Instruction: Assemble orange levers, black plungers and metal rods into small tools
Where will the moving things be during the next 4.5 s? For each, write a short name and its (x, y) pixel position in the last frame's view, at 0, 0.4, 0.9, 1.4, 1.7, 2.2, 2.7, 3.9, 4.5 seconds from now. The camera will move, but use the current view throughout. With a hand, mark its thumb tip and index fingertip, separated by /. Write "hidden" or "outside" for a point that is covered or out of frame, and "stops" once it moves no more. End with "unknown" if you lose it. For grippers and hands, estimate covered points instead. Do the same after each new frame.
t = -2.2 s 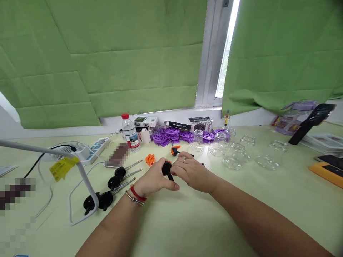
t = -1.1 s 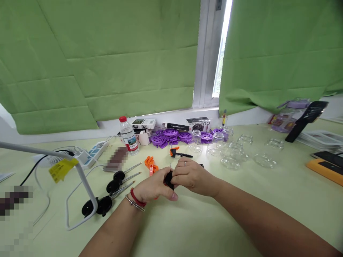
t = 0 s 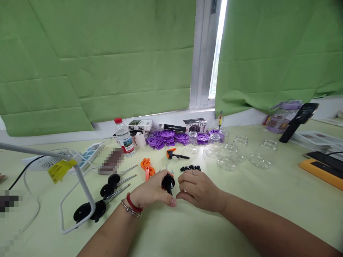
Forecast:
assembled black pump tool with orange lever: (168, 183) (168, 183) (168, 182) (171, 179) (167, 167) (171, 152) (159, 156) stops
left hand: (176, 205)/(173, 182) (175, 205)/(173, 183) (176, 206)/(174, 181) (177, 220)/(175, 169) (174, 180)/(168, 158) (156, 162)/(153, 154) (150, 163)/(146, 156) (146, 164)/(144, 161) (129, 173)/(132, 173)
right hand: (177, 197)/(179, 191) (176, 197)/(178, 191) (176, 195)/(182, 199) (171, 196)/(177, 205) (176, 185)/(180, 192) (187, 158)/(185, 160) (173, 159)/(175, 160) (171, 197)/(172, 198) (173, 199)/(172, 202)

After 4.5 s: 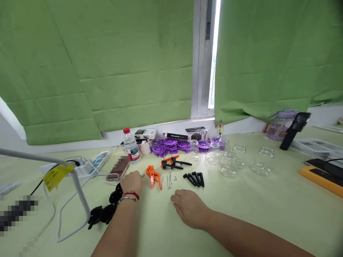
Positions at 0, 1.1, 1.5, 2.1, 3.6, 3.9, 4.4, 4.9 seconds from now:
round black head with long metal rod: (120, 188) (149, 179) (164, 175) (143, 170) (170, 175) (173, 176) (176, 182) (180, 186)
orange lever: (159, 181) (159, 181) (159, 181) (159, 181) (197, 157) (192, 164) (185, 176) (181, 185)
left hand: (136, 179)/(138, 179) (175, 182)/(182, 178) (169, 173)/(168, 166) (145, 161)/(147, 167) (166, 167)/(169, 178) (168, 169)/(172, 179) (184, 188)/(177, 177) (188, 198)/(183, 184)
right hand: (177, 204)/(176, 207) (182, 179)/(183, 188) (187, 171)/(186, 177) (171, 189)/(167, 187) (201, 165)/(204, 167) (197, 172)/(196, 171) (192, 184)/(190, 180) (190, 191)/(188, 185)

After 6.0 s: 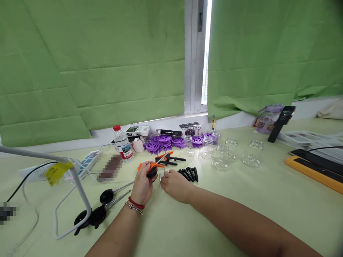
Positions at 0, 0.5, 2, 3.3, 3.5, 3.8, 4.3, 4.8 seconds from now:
round black head with long metal rod: (152, 172) (152, 172) (172, 185) (159, 171) (161, 172) (163, 173) (161, 179) (154, 175)
orange lever: (155, 166) (155, 166) (172, 179) (160, 164) (162, 163) (162, 165) (164, 166) (156, 164)
short metal piston rod: hidden hidden (170, 175) (164, 180) (166, 178) (168, 178) (167, 183) (160, 179)
left hand: (150, 164)/(154, 165) (151, 164)/(154, 165) (167, 171)/(176, 177) (157, 165)/(163, 166) (158, 166)/(163, 163) (159, 167)/(166, 168) (163, 167)/(164, 177) (162, 167)/(157, 176)
right hand: (165, 186)/(164, 186) (165, 190)/(165, 190) (172, 172)/(171, 173) (165, 183)/(168, 189) (168, 179)/(171, 187) (171, 179)/(175, 186) (169, 183)/(175, 190) (191, 167)/(195, 170)

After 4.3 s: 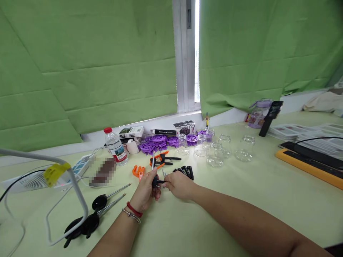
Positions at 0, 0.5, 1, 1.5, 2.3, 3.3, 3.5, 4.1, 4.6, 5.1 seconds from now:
round black head with long metal rod: (155, 181) (148, 177) (149, 177) (148, 179) (149, 179) (145, 177) (145, 177) (147, 173) (153, 172) (151, 171)
orange lever: (158, 168) (150, 166) (151, 165) (151, 167) (151, 168) (149, 167) (149, 167) (153, 173) (158, 177) (158, 178)
short metal piston rod: (162, 185) (155, 181) (155, 182) (154, 184) (155, 184) (151, 183) (151, 183) (153, 176) (158, 174) hidden
black plunger: (191, 173) (191, 173) (188, 159) (167, 180) (165, 180) (164, 184) (164, 182) (167, 178) (166, 175) (165, 173)
left hand: (157, 168)/(159, 179) (156, 169)/(152, 178) (157, 170)/(153, 178) (158, 172)/(154, 177) (160, 170)/(155, 178) (139, 169)/(144, 166) (138, 169)/(147, 169) (156, 176)/(146, 166) (172, 190)/(153, 162) (168, 182)/(151, 165)
right hand: (164, 185)/(170, 191) (186, 166)/(191, 169) (190, 163)/(191, 163) (170, 182)/(168, 183) (168, 182)/(166, 183) (163, 189)/(161, 186) (164, 187)/(161, 185) (163, 180)/(162, 180) (164, 178)/(164, 178) (164, 176)/(165, 178)

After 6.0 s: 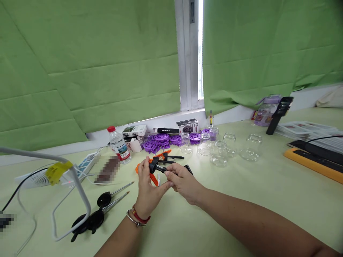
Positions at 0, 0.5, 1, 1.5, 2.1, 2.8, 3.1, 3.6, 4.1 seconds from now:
round black head with long metal rod: (153, 166) (152, 165) (153, 167) (157, 170) (160, 172) (155, 171) (155, 172) (154, 173) (156, 179)
black plunger: (164, 170) (163, 167) (164, 170) (165, 174) (166, 177) (163, 182) (163, 183) (161, 182) (161, 188)
left hand: (170, 181)/(149, 156) (166, 177)/(151, 159) (169, 179)/(153, 161) (178, 189)/(159, 165) (174, 192)/(161, 166) (170, 189)/(156, 166) (170, 190)/(157, 167) (169, 190)/(157, 169) (167, 197)/(161, 177)
right hand: (165, 172)/(167, 174) (166, 171)/(168, 172) (166, 172)/(168, 175) (164, 177)/(166, 178) (162, 181)/(165, 181) (173, 174)/(171, 175) (171, 175)/(171, 178) (170, 172)/(170, 175) (167, 184)/(163, 186)

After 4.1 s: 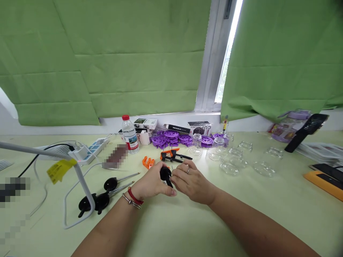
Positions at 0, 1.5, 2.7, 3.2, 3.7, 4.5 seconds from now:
right hand: (176, 181)/(171, 182) (174, 184)/(172, 186) (174, 184)/(172, 183) (173, 188)/(173, 181) stops

